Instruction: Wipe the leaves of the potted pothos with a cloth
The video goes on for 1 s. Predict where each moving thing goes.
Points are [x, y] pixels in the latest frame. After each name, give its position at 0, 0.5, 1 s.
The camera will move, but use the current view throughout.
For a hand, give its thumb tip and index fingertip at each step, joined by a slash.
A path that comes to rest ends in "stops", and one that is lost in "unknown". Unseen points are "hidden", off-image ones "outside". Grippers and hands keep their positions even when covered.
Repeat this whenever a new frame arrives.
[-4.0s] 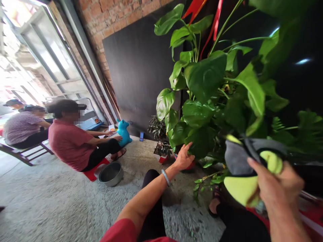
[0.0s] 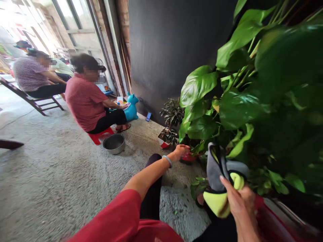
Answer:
left hand: [190, 150]/[189, 148] [185, 126]/[183, 124] unknown

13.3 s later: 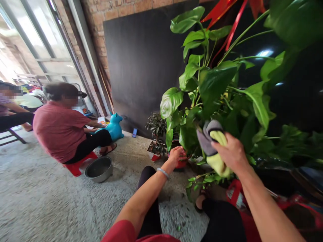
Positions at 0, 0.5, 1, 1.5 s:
grey and yellow-green cloth with scissors: [215, 147] [221, 162] [217, 169] [221, 174]
left hand: [185, 147]/[182, 150] [206, 165]/[203, 150] [208, 159]/[205, 146] [201, 147]/[201, 149]
right hand: [214, 142]/[218, 140] [224, 157]/[234, 160] [218, 162]/[224, 162] [223, 170]/[227, 170]

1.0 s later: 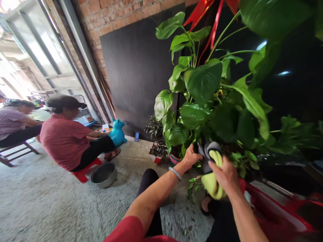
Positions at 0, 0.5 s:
left hand: [204, 158]/[201, 145] [197, 146]/[198, 149]
right hand: [212, 160]/[219, 160] [217, 168]/[223, 169]

